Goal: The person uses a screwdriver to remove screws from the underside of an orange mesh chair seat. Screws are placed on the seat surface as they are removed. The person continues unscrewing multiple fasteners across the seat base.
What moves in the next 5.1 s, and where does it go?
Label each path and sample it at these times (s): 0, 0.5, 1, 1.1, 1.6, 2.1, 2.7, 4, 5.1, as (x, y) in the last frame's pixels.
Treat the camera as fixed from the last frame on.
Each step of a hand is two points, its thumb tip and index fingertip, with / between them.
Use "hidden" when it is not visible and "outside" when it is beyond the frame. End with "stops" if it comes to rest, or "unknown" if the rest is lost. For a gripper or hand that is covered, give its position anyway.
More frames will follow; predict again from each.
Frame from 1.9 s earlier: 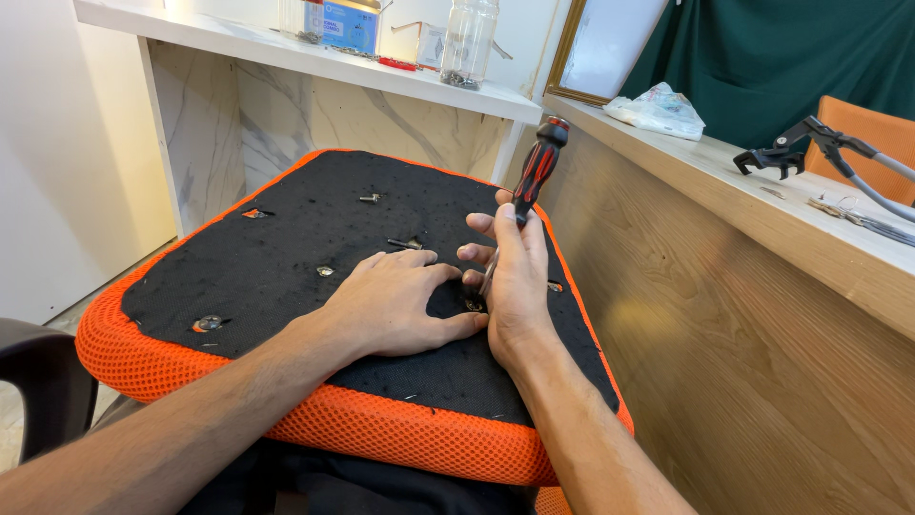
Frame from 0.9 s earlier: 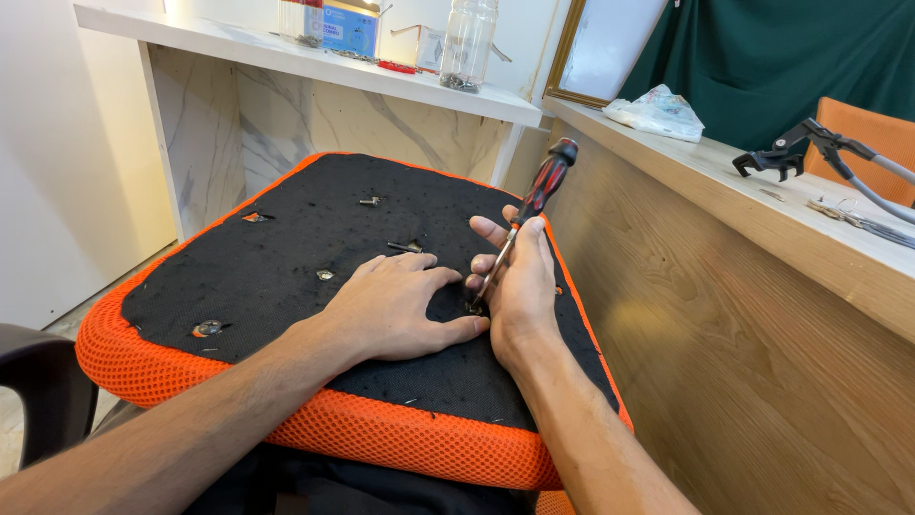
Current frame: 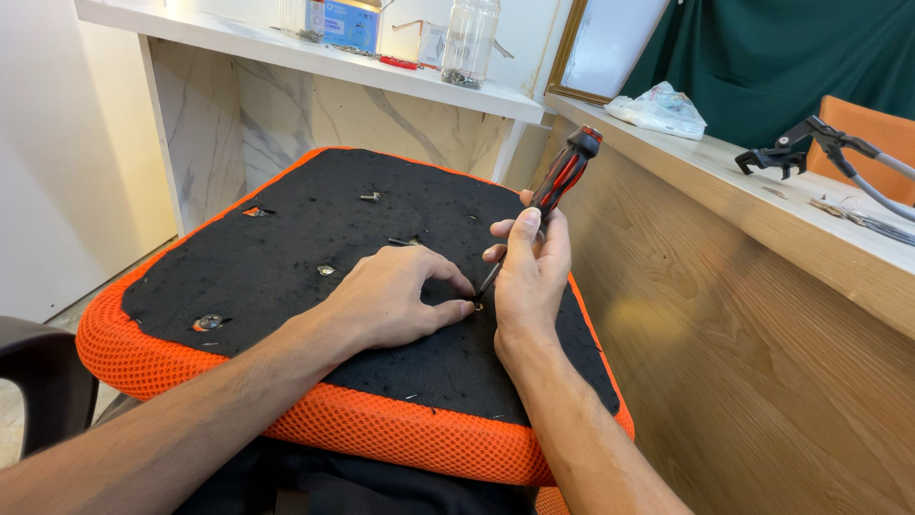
red and black screwdriver: (536, 213) (543, 216) (540, 222) (542, 219) (537, 219) (541, 215) (540, 217) (519, 203) (512, 201)
right hand: (530, 210)/(521, 196) (540, 214)/(523, 205) (517, 204)/(511, 213) (540, 205)/(514, 210) (521, 206)/(504, 209) (539, 213)/(515, 211) (555, 209)/(523, 200) (515, 202)/(503, 205) (512, 206)/(496, 201)

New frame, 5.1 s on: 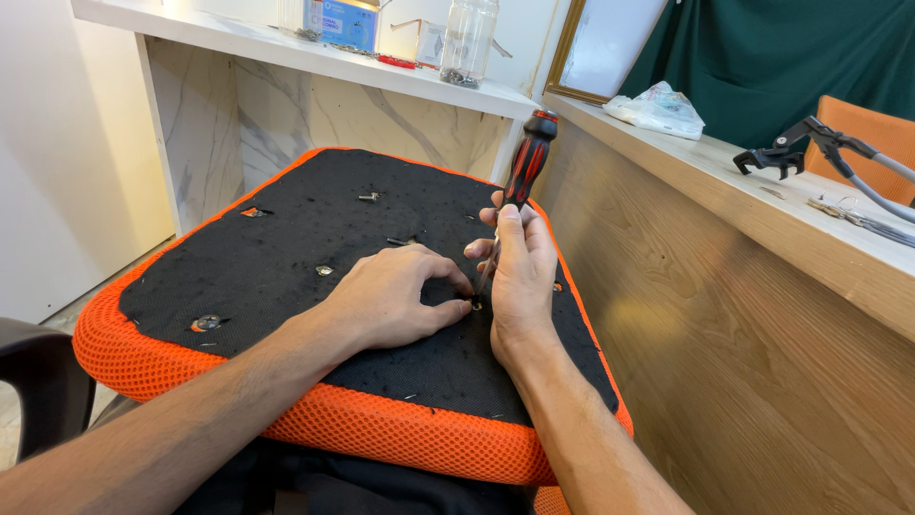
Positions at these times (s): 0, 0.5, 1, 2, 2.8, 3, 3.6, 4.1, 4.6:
red and black screwdriver: (512, 202) (505, 201) (519, 203) (519, 204) (517, 205) (529, 214) (514, 204) (528, 209) (530, 209)
right hand: (512, 206)/(496, 201) (510, 205)/(492, 200) (509, 200)/(498, 205) (516, 205)/(506, 204) (522, 207)/(501, 200) (512, 210)/(504, 212) (532, 209)/(498, 201) (536, 211)/(510, 206) (540, 209)/(508, 202)

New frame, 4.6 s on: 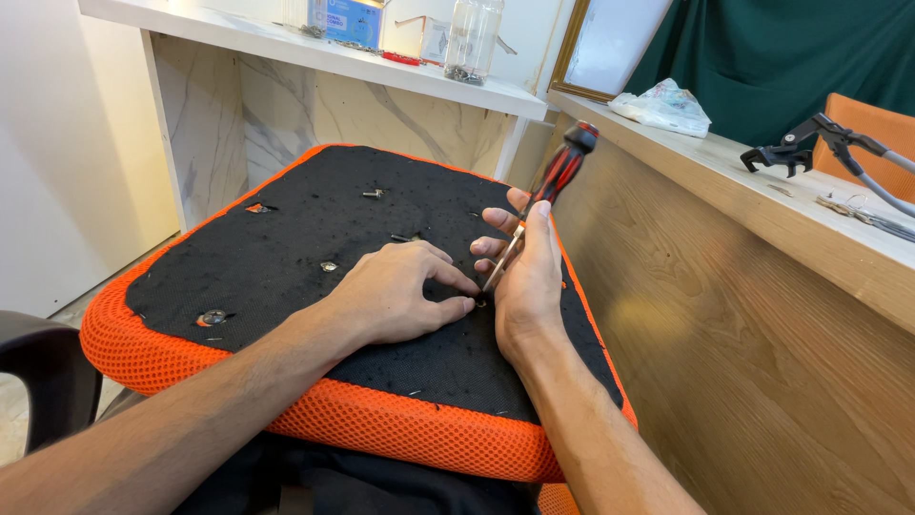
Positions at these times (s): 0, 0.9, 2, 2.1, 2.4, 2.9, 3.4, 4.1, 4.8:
red and black screwdriver: (535, 206) (540, 213) (513, 196) (518, 198) (526, 201) stops
right hand: (545, 206)/(513, 199) (547, 209)/(523, 200) (520, 201)/(499, 197) (507, 199)/(505, 200) (535, 203)/(502, 196) (537, 202)/(512, 197) (533, 204)/(510, 191) (501, 201)/(500, 202) (520, 207)/(502, 204)

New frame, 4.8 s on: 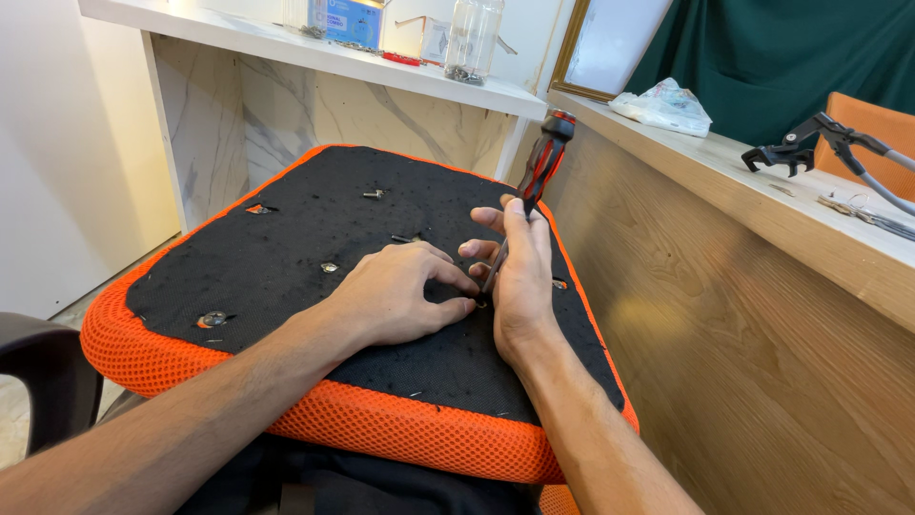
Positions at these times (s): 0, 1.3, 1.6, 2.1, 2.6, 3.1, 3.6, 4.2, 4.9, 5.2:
right hand: (521, 206)/(503, 204) (534, 200)/(505, 195) (541, 202)/(511, 200) (545, 204)/(515, 201) (546, 206)/(515, 204) (533, 206)/(514, 198) (536, 206)/(503, 198) (528, 206)/(498, 198) (512, 207)/(519, 208) (539, 208)/(513, 197)

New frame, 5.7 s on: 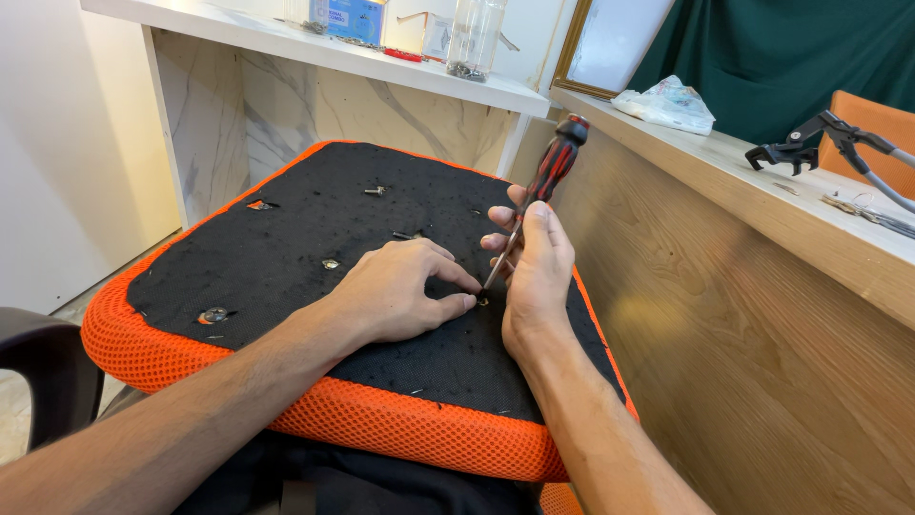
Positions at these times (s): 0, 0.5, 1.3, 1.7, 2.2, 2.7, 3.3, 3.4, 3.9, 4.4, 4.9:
red and black screwdriver: (533, 200) (519, 196) (556, 225) (538, 203) (539, 204) (536, 202) (526, 202) (541, 211) (573, 235) (578, 236) (581, 262)
right hand: (540, 198)/(512, 192) (526, 202)/(501, 194) (526, 205)/(527, 212) (517, 197)/(523, 206) (527, 198)/(527, 205) (533, 196)/(524, 206) (514, 198)/(524, 201) (523, 206)/(518, 202) (587, 224)/(556, 219) (589, 224)/(558, 220) (596, 249)/(564, 246)

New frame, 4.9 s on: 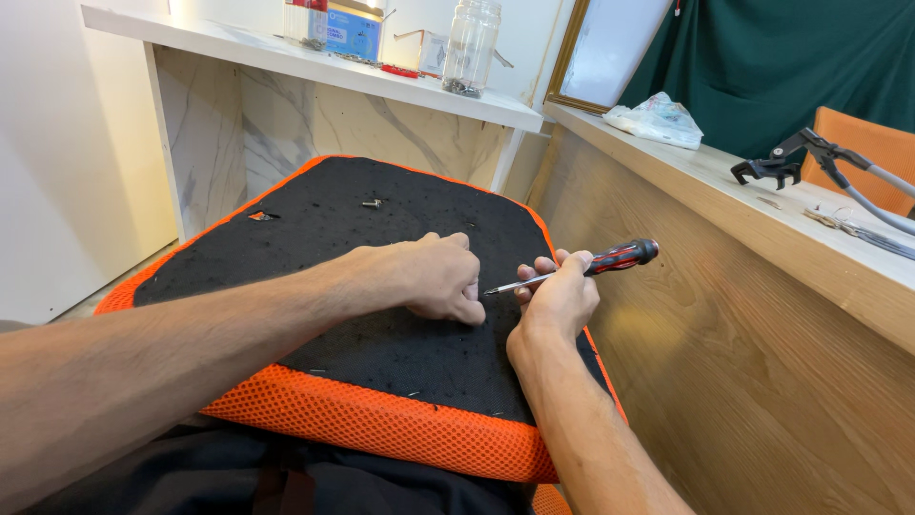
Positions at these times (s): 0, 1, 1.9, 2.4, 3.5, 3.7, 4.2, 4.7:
red and black screwdriver: (575, 269) (567, 276) (628, 228) (601, 255) (626, 284) (618, 281) (586, 271) (590, 272)
long dark screw: (462, 294) (436, 285) hidden hidden (430, 277) stops
left hand: (470, 319)/(459, 311) (444, 274)/(426, 267) (434, 288)/(440, 282) (436, 296)/(443, 288) (507, 456)/(529, 375) stops
right hand: (589, 256)/(558, 253) (588, 261)/(554, 260) (619, 230)/(618, 220) (640, 203)/(587, 206) (709, 203)/(641, 195) (696, 203)/(630, 198) (651, 191)/(602, 203) (673, 190)/(575, 188)

